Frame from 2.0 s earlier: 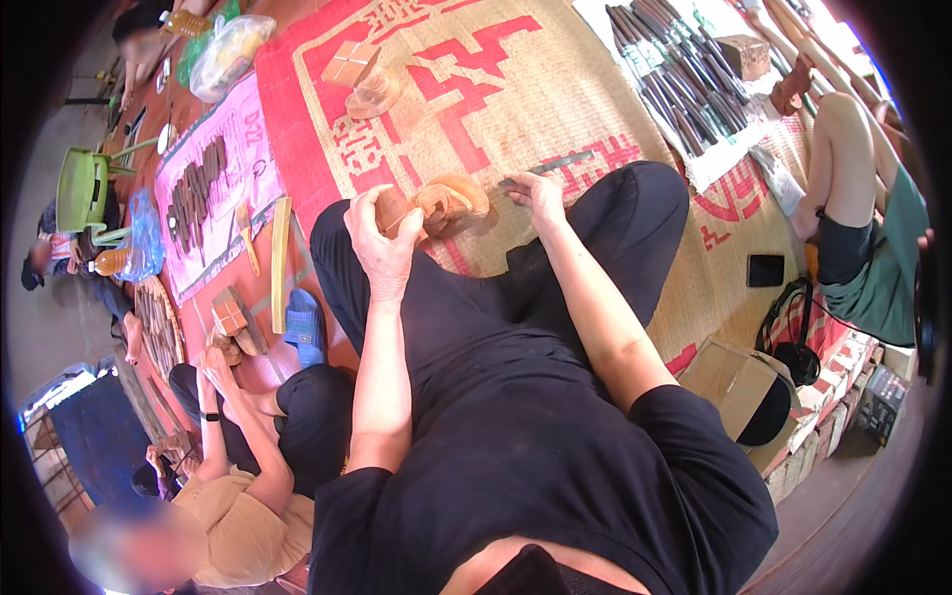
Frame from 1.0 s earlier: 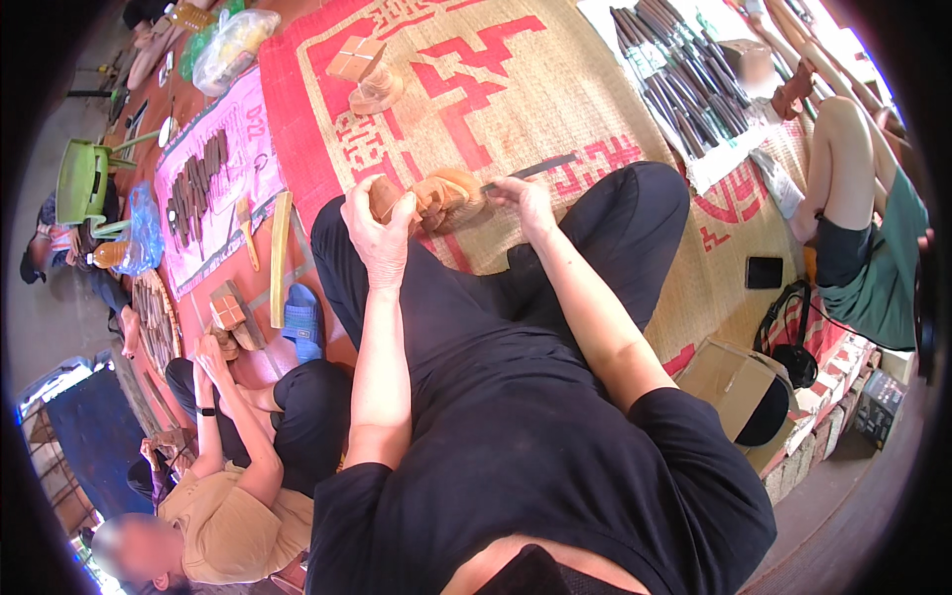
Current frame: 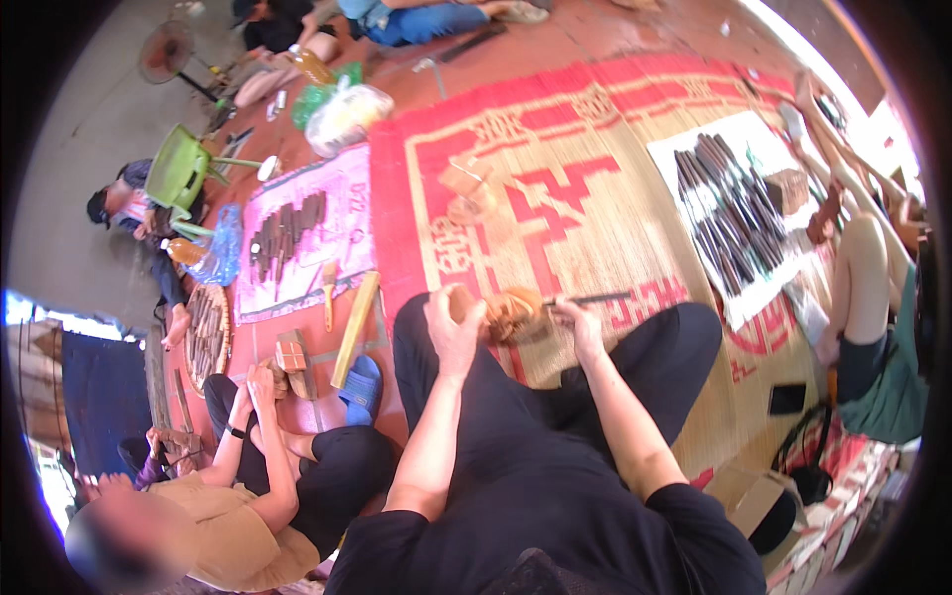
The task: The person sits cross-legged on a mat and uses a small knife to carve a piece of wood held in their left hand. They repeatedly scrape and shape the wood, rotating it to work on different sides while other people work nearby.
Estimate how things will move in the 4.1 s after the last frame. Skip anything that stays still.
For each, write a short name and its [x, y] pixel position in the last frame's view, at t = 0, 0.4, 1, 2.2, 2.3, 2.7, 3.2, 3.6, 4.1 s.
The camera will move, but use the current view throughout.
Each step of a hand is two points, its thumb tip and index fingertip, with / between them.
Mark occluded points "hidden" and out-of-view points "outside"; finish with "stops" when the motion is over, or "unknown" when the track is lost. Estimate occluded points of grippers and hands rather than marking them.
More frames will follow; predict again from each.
flat dark metal carving knife: [589, 299] [591, 299] [589, 302] [606, 297] [598, 294] [608, 295] [597, 294] [593, 294] [587, 297]
left hand: [478, 307]/[456, 290] [485, 305]/[462, 288] [490, 306]/[466, 288] [501, 309]/[476, 289] [500, 309]/[474, 290] [514, 314]/[492, 291] [507, 318]/[485, 295] [501, 318]/[479, 297] [508, 318]/[487, 295]

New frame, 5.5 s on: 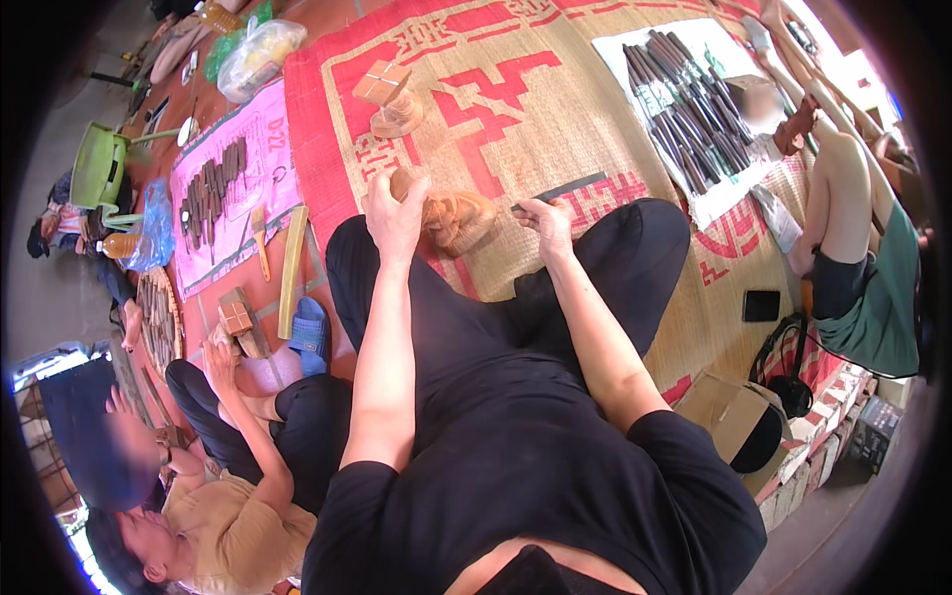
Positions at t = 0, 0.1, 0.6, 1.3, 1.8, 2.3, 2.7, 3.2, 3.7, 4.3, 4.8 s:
partly carved wooden figurine: [443, 214] [447, 211] [463, 212] [464, 202] [467, 195] [467, 203] stops
flat dark metal carving knife: [562, 190] [561, 195] [558, 191] [552, 197] [530, 185] [550, 189] [546, 190] [539, 184] [536, 186] [548, 187] hidden
left hand: [426, 181]/[396, 171] [431, 175]/[401, 166] [471, 179]/[434, 165] [453, 149]/[438, 153] [457, 155]/[451, 150] stops
right hand: [528, 198]/[528, 200] [524, 201]/[523, 203] [527, 199]/[529, 200] [519, 203]/[522, 201] [496, 191]/[499, 191] [515, 188]/[513, 190] [510, 190]/[508, 192] [504, 185]/[507, 189] [503, 191]/[505, 194] [518, 184]/[522, 188] unknown

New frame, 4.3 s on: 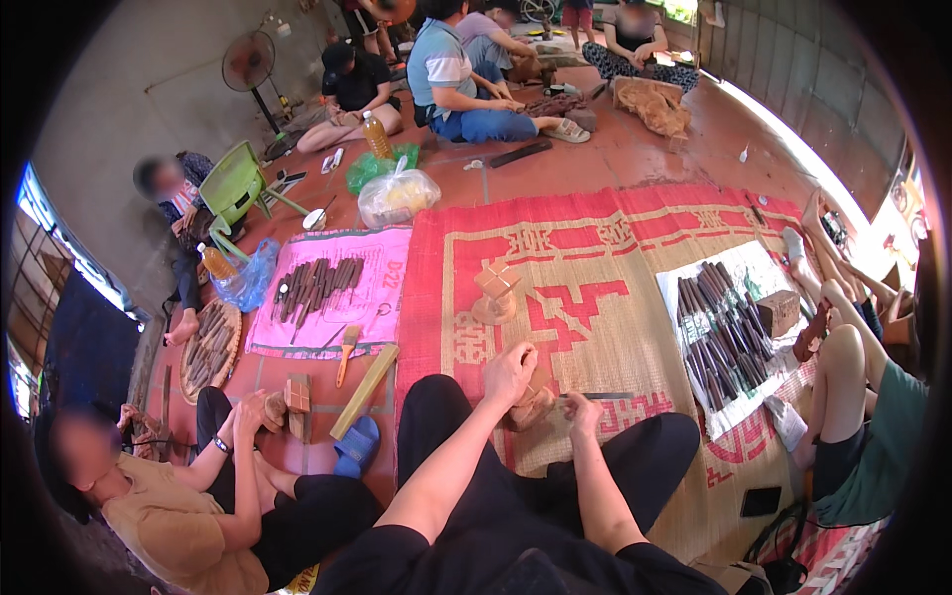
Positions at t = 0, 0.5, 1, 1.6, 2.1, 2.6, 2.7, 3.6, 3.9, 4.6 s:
flat dark metal carving knife: [595, 396] [624, 58] [630, 375] [610, 395] [608, 395] [602, 394] [604, 396] [601, 400] [598, 401] [606, 396]
left hand: [536, 353]/[532, 351] [537, 355]/[533, 352] [538, 354]/[534, 352] [535, 356]/[530, 353] [533, 355]/[528, 352] [527, 354]/[523, 346] [530, 355]/[525, 344] [547, 372]/[538, 356] stops
right hand: [572, 389]/[574, 393] [581, 45]/[587, 52] [603, 376]/[606, 377] [585, 397]/[588, 394] [583, 398]/[585, 396] [575, 399]/[577, 399] [576, 401]/[578, 400] [575, 403]/[574, 404] [571, 404]/[571, 404] [577, 399]/[578, 398]

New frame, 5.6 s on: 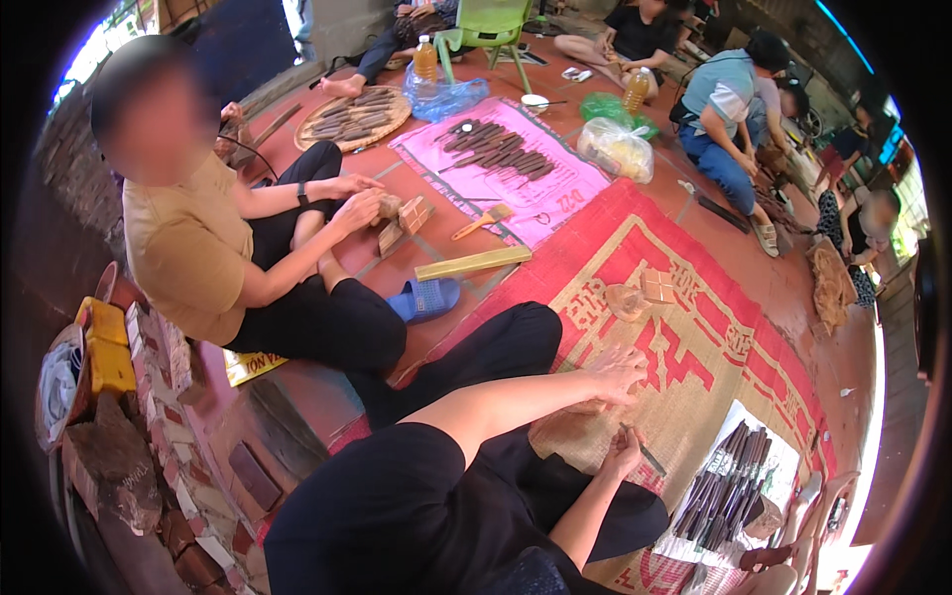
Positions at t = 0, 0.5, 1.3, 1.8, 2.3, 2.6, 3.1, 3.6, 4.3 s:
flat dark metal carving knife: [644, 452] [641, 458] [638, 450] [618, 444] [621, 437] [626, 441] [638, 437] [628, 426] [627, 426]
right hand: [632, 430]/[636, 428] [632, 433]/[632, 432] [627, 427]/[627, 427] [608, 425]/[606, 427] [607, 422]/[607, 423] [616, 423]/[614, 423] [622, 413]/[624, 415] [610, 406]/[613, 407] [608, 405]/[608, 409]

